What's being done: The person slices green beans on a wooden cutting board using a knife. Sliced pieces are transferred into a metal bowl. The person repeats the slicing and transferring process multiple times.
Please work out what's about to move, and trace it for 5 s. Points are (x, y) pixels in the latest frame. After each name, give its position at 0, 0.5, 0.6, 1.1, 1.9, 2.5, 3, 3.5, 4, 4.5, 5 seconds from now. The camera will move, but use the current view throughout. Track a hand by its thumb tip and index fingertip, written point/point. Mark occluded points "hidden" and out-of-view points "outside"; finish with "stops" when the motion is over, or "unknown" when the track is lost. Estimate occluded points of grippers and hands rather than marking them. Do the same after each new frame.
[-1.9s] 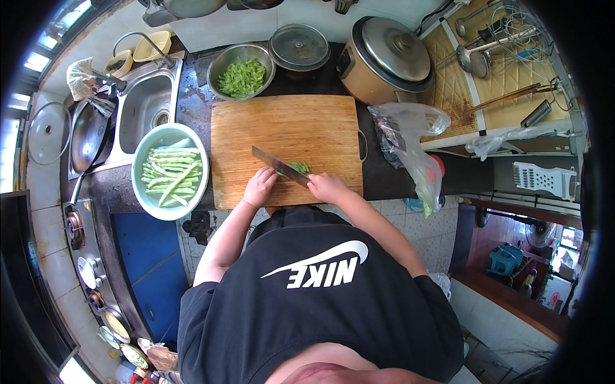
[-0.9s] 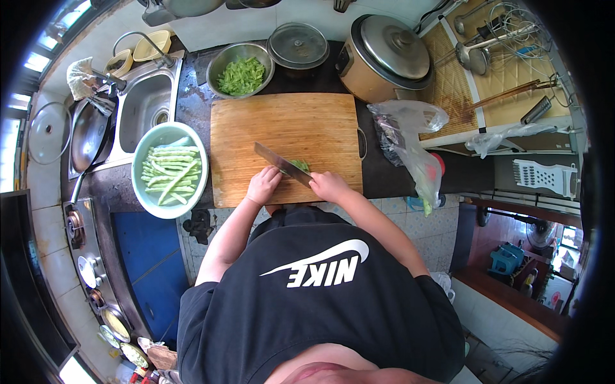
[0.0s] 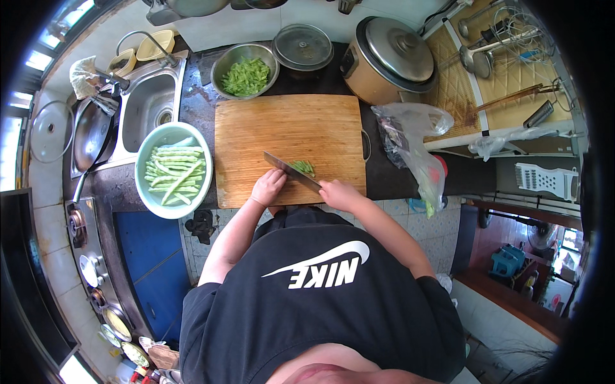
steel cleaver: (292, 171) (292, 173) (292, 174) (283, 165) (306, 171) (317, 181) (339, 184) (317, 181) (292, 147) (303, 109) (281, 100)
bunch of sliced green beans: (303, 167) (303, 167) (303, 167) (303, 167) (305, 160) (297, 157) (300, 162) (298, 162) (285, 139) (251, 73) hidden
left hand: (281, 184)/(285, 176) (280, 184)/(284, 177) (280, 184)/(284, 177) (281, 185)/(285, 177) (300, 183)/(309, 165) (290, 160)/(295, 154) (297, 170)/(293, 136) (298, 164)/(284, 142) (284, 135)/(281, 119) (242, 54)/(245, 49) (274, 94)/(272, 73)
right hand: (321, 191)/(322, 189) (322, 196)/(325, 194) (322, 195)/(325, 194) (309, 184)/(313, 182) (332, 185)/(335, 174) (350, 203)/(355, 195) (343, 215)/(344, 222) (319, 211)/(318, 214) (294, 178)/(296, 185) (309, 141)/(309, 147) (287, 127)/(289, 134)

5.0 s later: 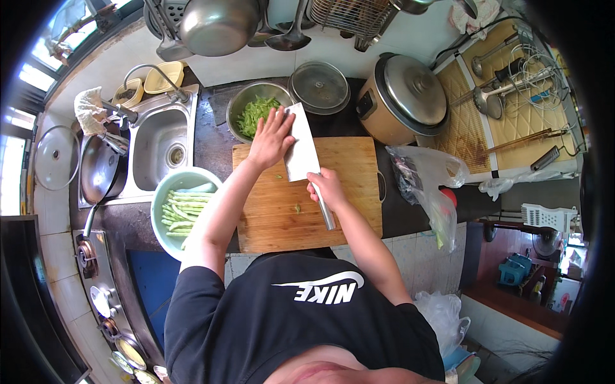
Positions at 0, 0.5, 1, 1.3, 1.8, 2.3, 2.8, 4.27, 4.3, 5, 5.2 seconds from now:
steel cleaver: (301, 146) (308, 150) (334, 177) (330, 177) (331, 175) (330, 176) (329, 176) (331, 175) (331, 175) (333, 175) (344, 181)
long green bean: hidden hidden hidden hidden hidden hidden hidden hidden hidden (175, 220) (252, 189)
left hand: (292, 138)/(290, 115) (257, 113)/(258, 105) (277, 178)/(275, 174) (265, 140)/(266, 137) (293, 210)/(301, 203) (275, 150)/(277, 147) (249, 104)/(250, 94) (207, 217)/(200, 214) (203, 224)/(197, 222) (192, 209)/(189, 205) (246, 200)/(247, 195)
right hand: (308, 174)/(309, 181) (317, 184)/(319, 193) (343, 206)/(348, 213) (339, 208)/(342, 214) (339, 207)/(342, 213) (339, 208)/(342, 215) (337, 208)/(341, 214) (339, 206)/(343, 211) (339, 205)/(343, 211) (345, 201)/(348, 206) (358, 209)/(361, 215)

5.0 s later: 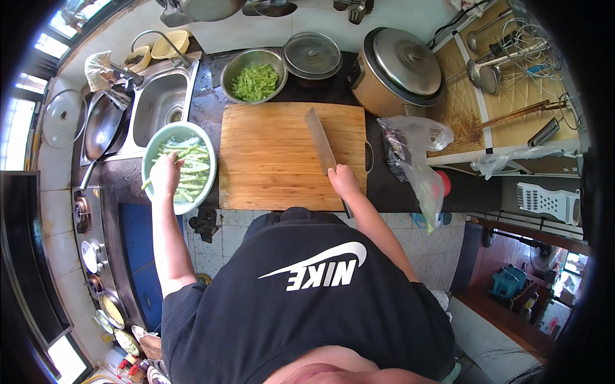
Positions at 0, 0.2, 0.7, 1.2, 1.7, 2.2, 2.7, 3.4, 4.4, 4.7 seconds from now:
steel cleaver: (321, 141) (331, 148) (333, 168) (323, 180) (313, 175) (319, 178) (309, 171) (314, 175) (312, 175) (303, 169)
long green bean: (161, 170) (237, 146) (284, 174) (283, 173) (283, 173) (282, 172) (281, 172) (279, 172) stops
left hand: (179, 161)/(176, 157) (230, 156)/(232, 151) (293, 179)/(298, 170) (300, 186)/(304, 180) stops
right hand: (330, 169)/(334, 175) (342, 178)/(346, 185) (349, 195)/(354, 202) (350, 203)/(357, 207) (341, 197)/(347, 201) (346, 200)/(352, 204) (335, 193)/(341, 196) (342, 198)/(348, 202) (340, 197)/(345, 200) (328, 190)/(334, 193)

